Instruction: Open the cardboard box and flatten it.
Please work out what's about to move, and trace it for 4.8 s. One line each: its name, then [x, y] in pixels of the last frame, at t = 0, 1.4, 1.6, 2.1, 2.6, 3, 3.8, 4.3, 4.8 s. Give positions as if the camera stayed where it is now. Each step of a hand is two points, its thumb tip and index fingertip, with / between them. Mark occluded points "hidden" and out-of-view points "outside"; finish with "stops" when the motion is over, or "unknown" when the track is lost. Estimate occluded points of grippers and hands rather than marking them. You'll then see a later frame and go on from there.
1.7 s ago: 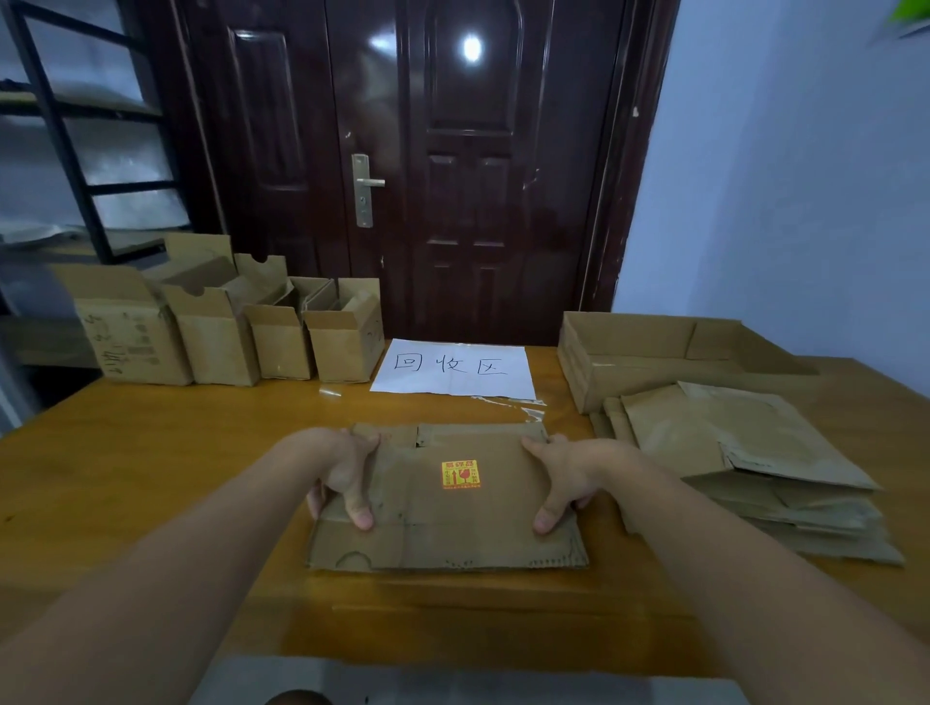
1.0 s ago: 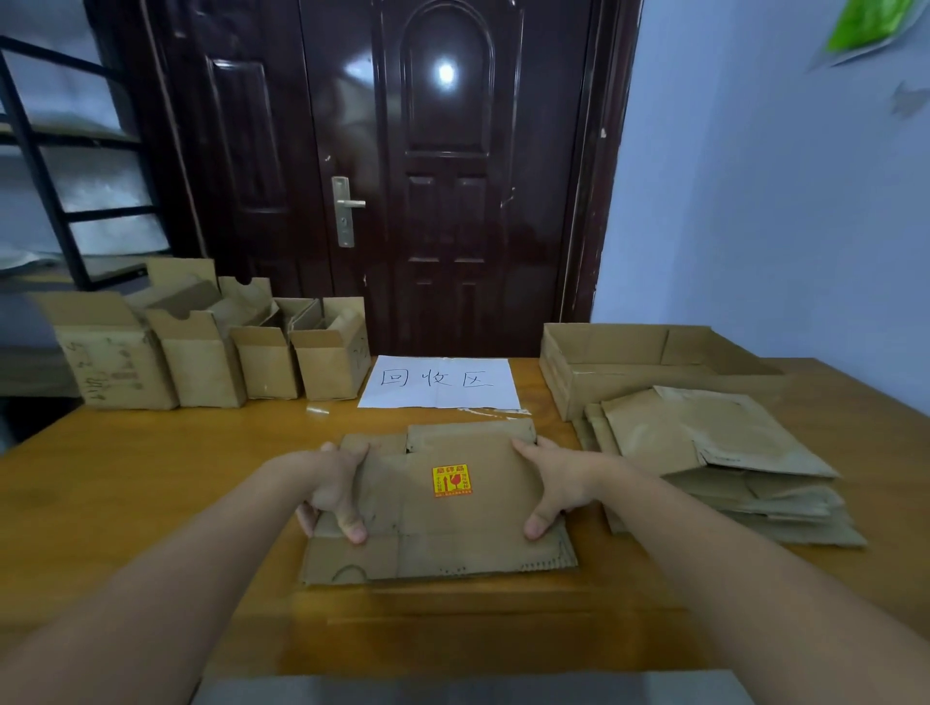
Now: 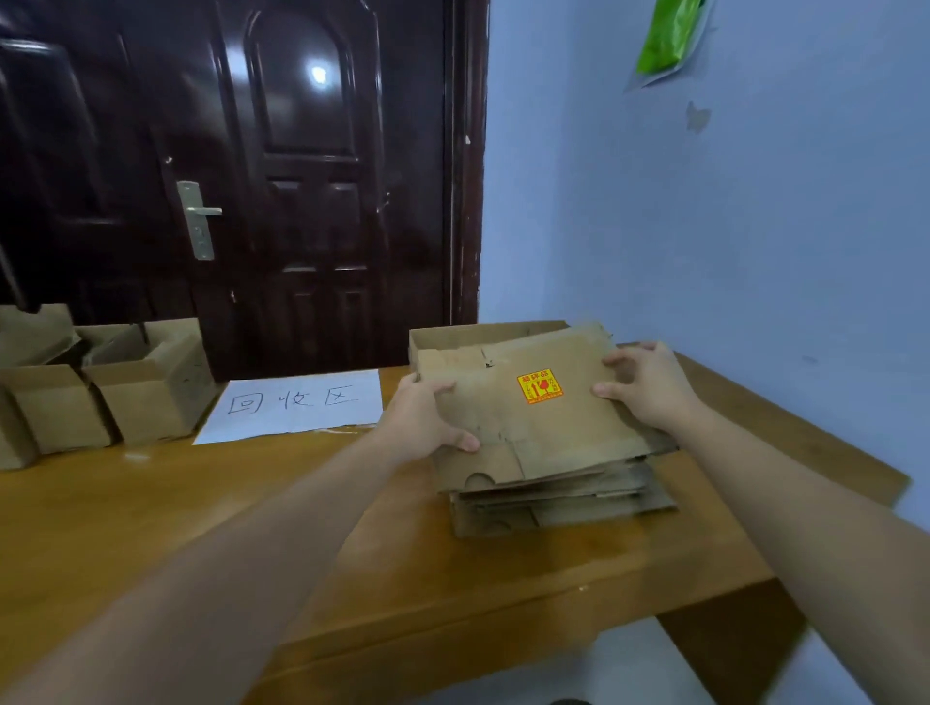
flattened cardboard box with yellow sticker: [532, 408] [531, 451] [532, 450] [532, 451] [533, 450] [525, 421] stops
small cardboard box marked 2-2: [151, 382] [151, 382] [151, 382] [151, 382] [151, 382] [151, 382] [151, 382] [158, 388] [213, 449]
left hand: [481, 446]/[449, 381] [537, 461]/[504, 420] [537, 462]/[504, 418] [525, 452]/[487, 412] [525, 453]/[487, 413] [478, 423]/[453, 383] [90, 400]/[65, 371] [111, 389]/[83, 343] [148, 473]/[148, 366]
right hand: [594, 391]/[605, 366] [548, 447]/[568, 423] [550, 447]/[568, 417] [554, 448]/[571, 418] [552, 449]/[569, 420] [498, 421]/[504, 387] [130, 400]/[145, 360] [153, 369]/[141, 373] [245, 417]/[227, 410]

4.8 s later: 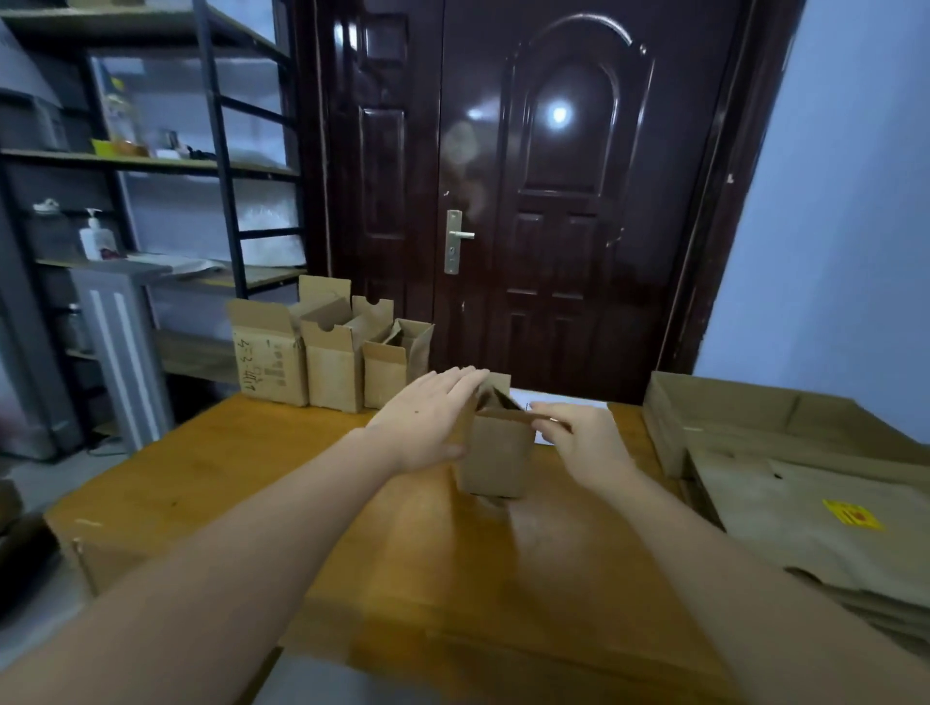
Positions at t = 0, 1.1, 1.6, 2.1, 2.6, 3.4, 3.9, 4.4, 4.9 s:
small cardboard box marked 2-2: [496, 442] [520, 473] [514, 475] [528, 449] [556, 448] [539, 462] [544, 479] [547, 504] [543, 501]
left hand: [468, 449]/[486, 366] [540, 428]/[519, 395] [443, 390]/[450, 400] [510, 440]/[509, 442] [575, 482]/[527, 399] [512, 404]/[480, 428] [511, 486]/[503, 461] [563, 498]/[550, 434] [550, 490]/[536, 439]
right hand: [542, 425]/[528, 415] [571, 466]/[580, 449] [563, 453]/[574, 441] [544, 499]/[571, 452] [558, 547]/[565, 466] [600, 470]/[611, 448] [596, 485]/[597, 466] [600, 439]/[567, 459] [600, 433]/[571, 468]

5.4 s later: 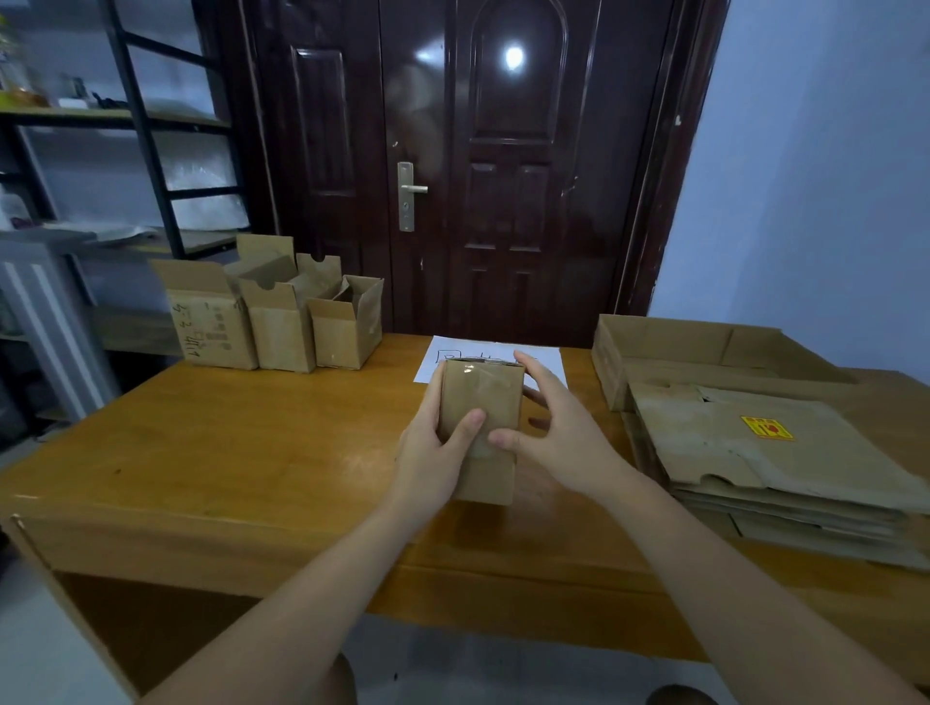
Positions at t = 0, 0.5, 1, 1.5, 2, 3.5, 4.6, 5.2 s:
small cardboard box marked 2-2: [481, 427] [487, 436] [492, 432] [504, 442] [513, 443] [526, 462] stops
left hand: [487, 405]/[456, 352] [479, 428]/[455, 379] [498, 505]/[447, 373] [438, 498]/[458, 413] [489, 498]/[477, 392] [537, 499]/[527, 431] [534, 484]/[529, 433] [528, 474]/[526, 434]
right hand: [487, 433]/[512, 354] [489, 500]/[535, 366] [480, 499]/[538, 361] [556, 494]/[551, 404] [534, 502]/[559, 405] [539, 502]/[537, 432] [543, 477]/[538, 432] [543, 495]/[538, 435]

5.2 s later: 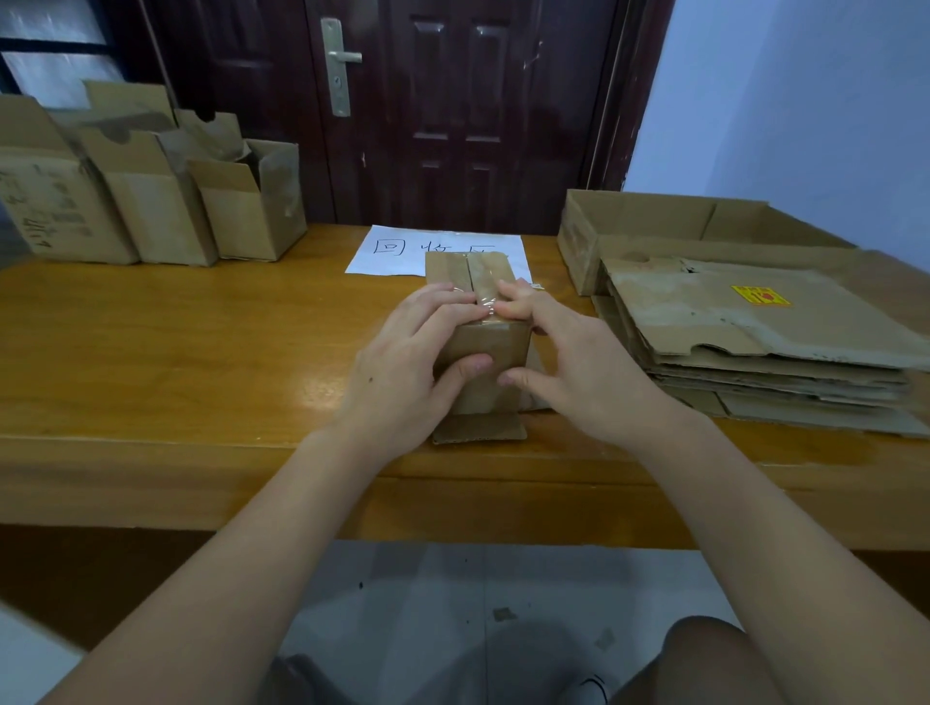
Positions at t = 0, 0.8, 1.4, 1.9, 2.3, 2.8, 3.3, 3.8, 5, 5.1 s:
small cardboard box marked 2-2: [478, 343] [475, 342] [472, 335] [475, 336] [473, 331] [473, 333] [476, 330] [475, 325] [420, 345] [415, 345]
strip of clear packing tape: [477, 291] [479, 294] [478, 303] [476, 303] [474, 288] [479, 290] [476, 281] [470, 263] [406, 263] [406, 263]
left hand: [480, 355]/[477, 305] [479, 350]/[477, 304] [477, 352]/[479, 310] [462, 331]/[468, 324] [472, 308]/[472, 316] [480, 345]/[484, 318] [475, 322]/[480, 311] [478, 322]/[480, 292] [355, 330]/[349, 303] [344, 318]/[353, 318]
right hand: [500, 380]/[493, 307] [509, 345]/[495, 318] [511, 321]/[502, 325] [509, 334]/[498, 316] [516, 308]/[512, 300] [507, 328]/[508, 297] [504, 331]/[508, 312] [512, 305]/[501, 295] [455, 314]/[466, 297] [439, 323]/[452, 308]

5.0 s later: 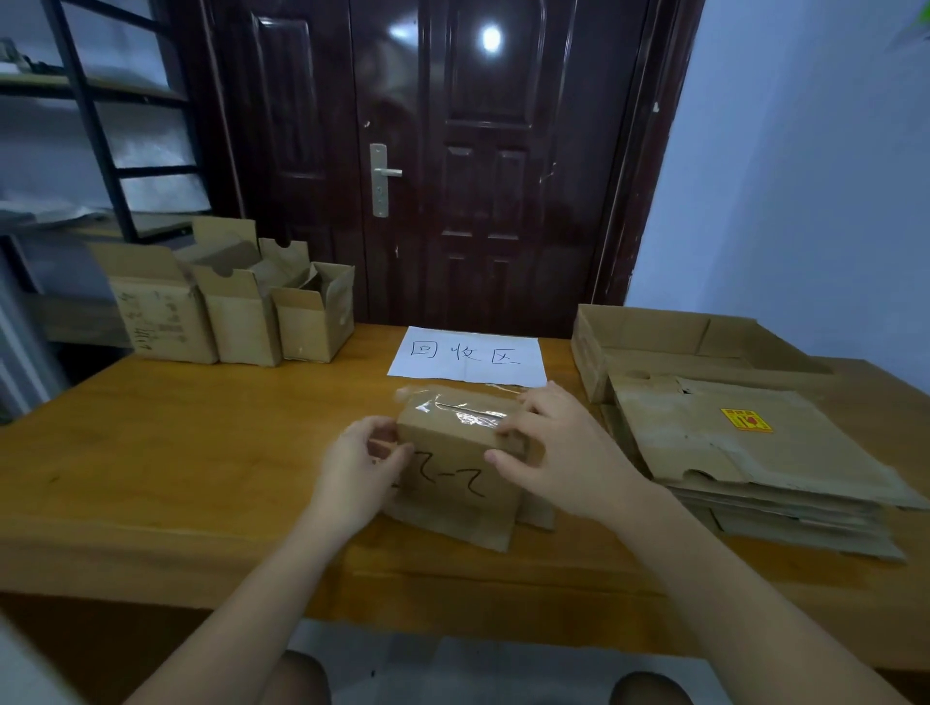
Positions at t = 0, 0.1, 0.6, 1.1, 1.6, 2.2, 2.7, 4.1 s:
small cardboard box marked 2-2: [459, 464] [455, 465] [480, 501] [478, 496] [482, 496] stops
strip of clear packing tape: [462, 413] [462, 413] [473, 459] [470, 448] [476, 448] [483, 439] [480, 435] [498, 456]
left hand: [405, 446]/[401, 422] [397, 436]/[404, 435] [474, 418]/[474, 399] [465, 392]/[458, 379] [476, 401]/[465, 395] [476, 417]/[470, 405] [477, 418]/[472, 408] [489, 439]/[488, 447]
right hand: [491, 449]/[497, 426] [478, 457]/[486, 436] [479, 402]/[467, 378] [481, 381]/[471, 377] [491, 396]/[481, 399] [493, 409]/[482, 398] [487, 411]/[480, 414] [510, 454]/[501, 437]

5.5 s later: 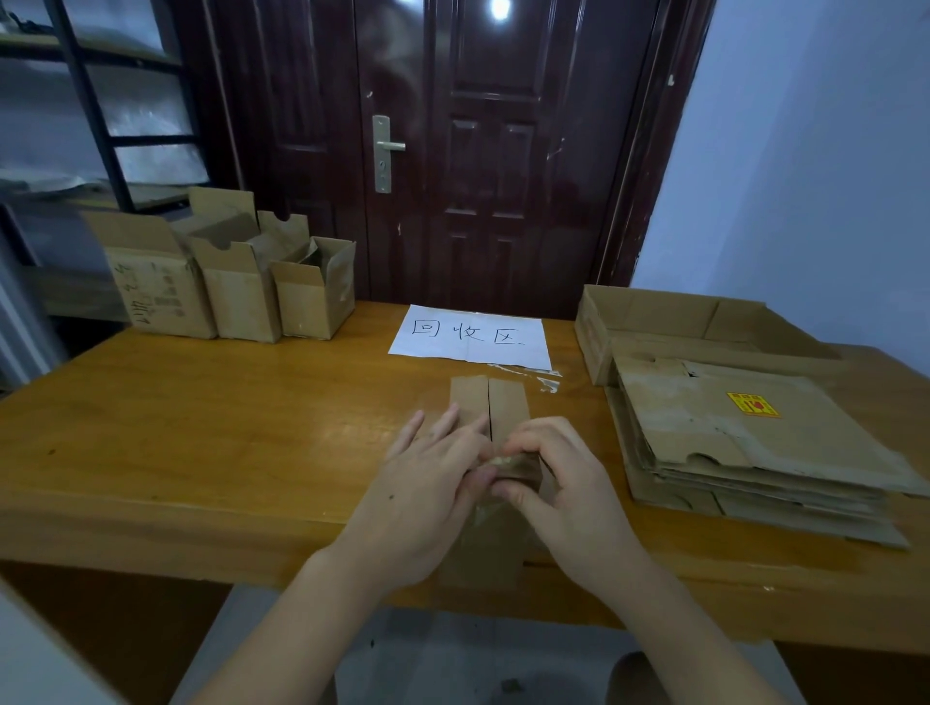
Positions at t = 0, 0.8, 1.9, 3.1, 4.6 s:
strip of clear packing tape: [501, 467] [498, 483] [498, 505] [491, 511] [494, 463]
left hand: [490, 461]/[497, 468] [501, 488]/[491, 492] [489, 509]/[481, 504] [491, 526]/[479, 511] [490, 464]/[483, 462]
right hand: [492, 483]/[499, 458] [505, 486]/[500, 474] [506, 504]/[496, 497] [500, 514]/[497, 503] [508, 480]/[491, 422]

